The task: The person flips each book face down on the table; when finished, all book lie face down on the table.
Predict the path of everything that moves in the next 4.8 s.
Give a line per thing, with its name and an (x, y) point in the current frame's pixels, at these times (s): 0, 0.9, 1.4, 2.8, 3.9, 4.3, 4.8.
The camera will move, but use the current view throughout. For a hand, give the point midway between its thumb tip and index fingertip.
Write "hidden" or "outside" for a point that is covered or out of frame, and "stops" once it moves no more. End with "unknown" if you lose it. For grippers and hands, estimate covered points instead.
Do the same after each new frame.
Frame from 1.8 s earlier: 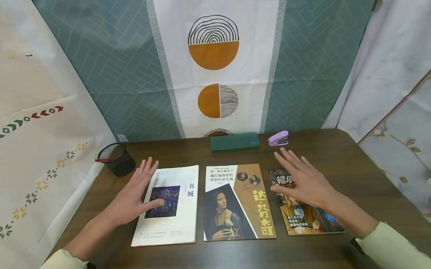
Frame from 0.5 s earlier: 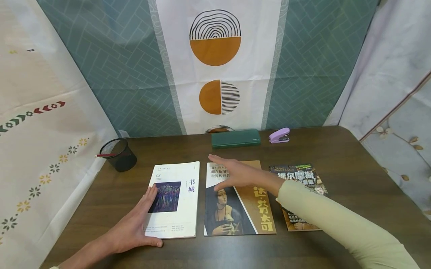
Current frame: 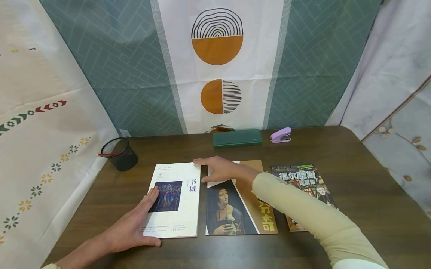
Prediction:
white magazine with purple cover picture: (172, 198) (172, 198) (172, 197) (166, 174) (156, 160) (158, 161) (161, 169)
left hand: (159, 215) (159, 221) (158, 224) (135, 187) (119, 174) (114, 170) (115, 174)
right hand: (195, 172) (194, 172) (194, 172) (193, 165) (200, 152) (203, 148) (202, 146)

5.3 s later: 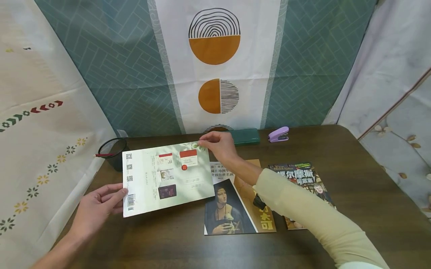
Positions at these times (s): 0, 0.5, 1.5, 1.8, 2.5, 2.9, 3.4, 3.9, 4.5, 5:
white magazine with purple cover picture: (167, 178) (175, 184) (175, 187) (175, 188) (176, 190) stops
left hand: (125, 189) (139, 204) (141, 213) (140, 214) (137, 205) (142, 196) (145, 194) (147, 195) (148, 198) (148, 202)
right hand: (197, 141) (194, 143) (192, 148) (191, 149) (191, 152) (192, 154) (194, 166) (205, 180) stops

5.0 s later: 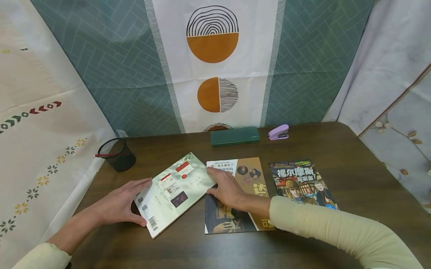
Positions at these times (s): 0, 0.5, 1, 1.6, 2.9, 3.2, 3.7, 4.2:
left hand: (148, 202) (149, 204) (148, 205) (146, 207) (147, 215) (146, 217) (146, 214) (156, 185)
right hand: (204, 179) (204, 176) (203, 174) (200, 170) (194, 166) (193, 166) (193, 166) (203, 161)

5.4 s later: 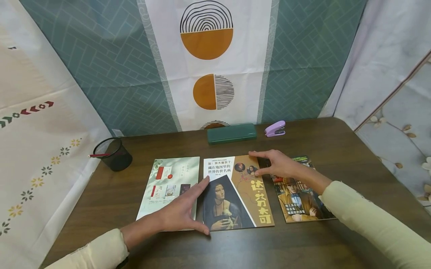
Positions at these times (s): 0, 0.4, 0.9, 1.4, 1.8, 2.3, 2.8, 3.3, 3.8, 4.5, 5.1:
ochre and white Da Vinci art book: (235, 192) (235, 192) (236, 194) (236, 194) (236, 191) (236, 187) (236, 184) (237, 185) (235, 181) (234, 168) (233, 164)
left hand: (208, 204) (210, 211) (211, 212) (212, 217) (211, 220) (207, 212) (204, 206) (200, 205) (191, 198) (188, 188) (187, 185)
right hand: (251, 164) (252, 166) (253, 168) (253, 169) (255, 170) (257, 169) (258, 169) (263, 165) (270, 164) (281, 157) (284, 150)

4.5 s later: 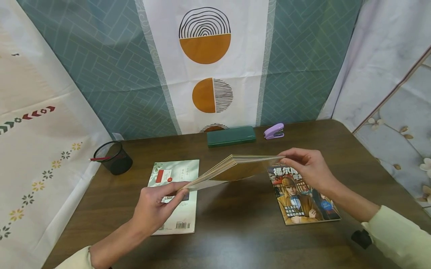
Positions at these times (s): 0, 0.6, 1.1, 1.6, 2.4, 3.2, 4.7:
ochre and white Da Vinci art book: (233, 170) (232, 166) (231, 164) (231, 165) (230, 173) (233, 185) (233, 192)
left hand: (187, 191) (186, 188) (185, 187) (191, 192) (203, 206) (209, 218) (207, 209)
right hand: (279, 159) (282, 152) (279, 140) (268, 125) (250, 123) (242, 138) (239, 151)

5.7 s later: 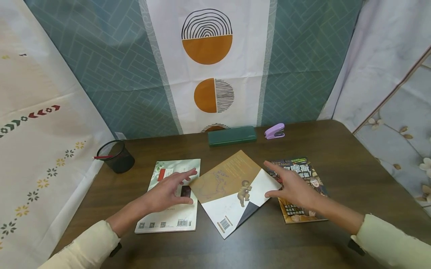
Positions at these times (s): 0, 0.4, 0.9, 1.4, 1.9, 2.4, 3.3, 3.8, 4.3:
left hand: (193, 186) (194, 190) (197, 194) (204, 201) (207, 207) (208, 211) (208, 208) (208, 207) (206, 186)
right hand: (263, 178) (267, 186) (267, 182) (266, 175) (261, 170) (257, 167) (253, 163) (253, 162) (262, 156)

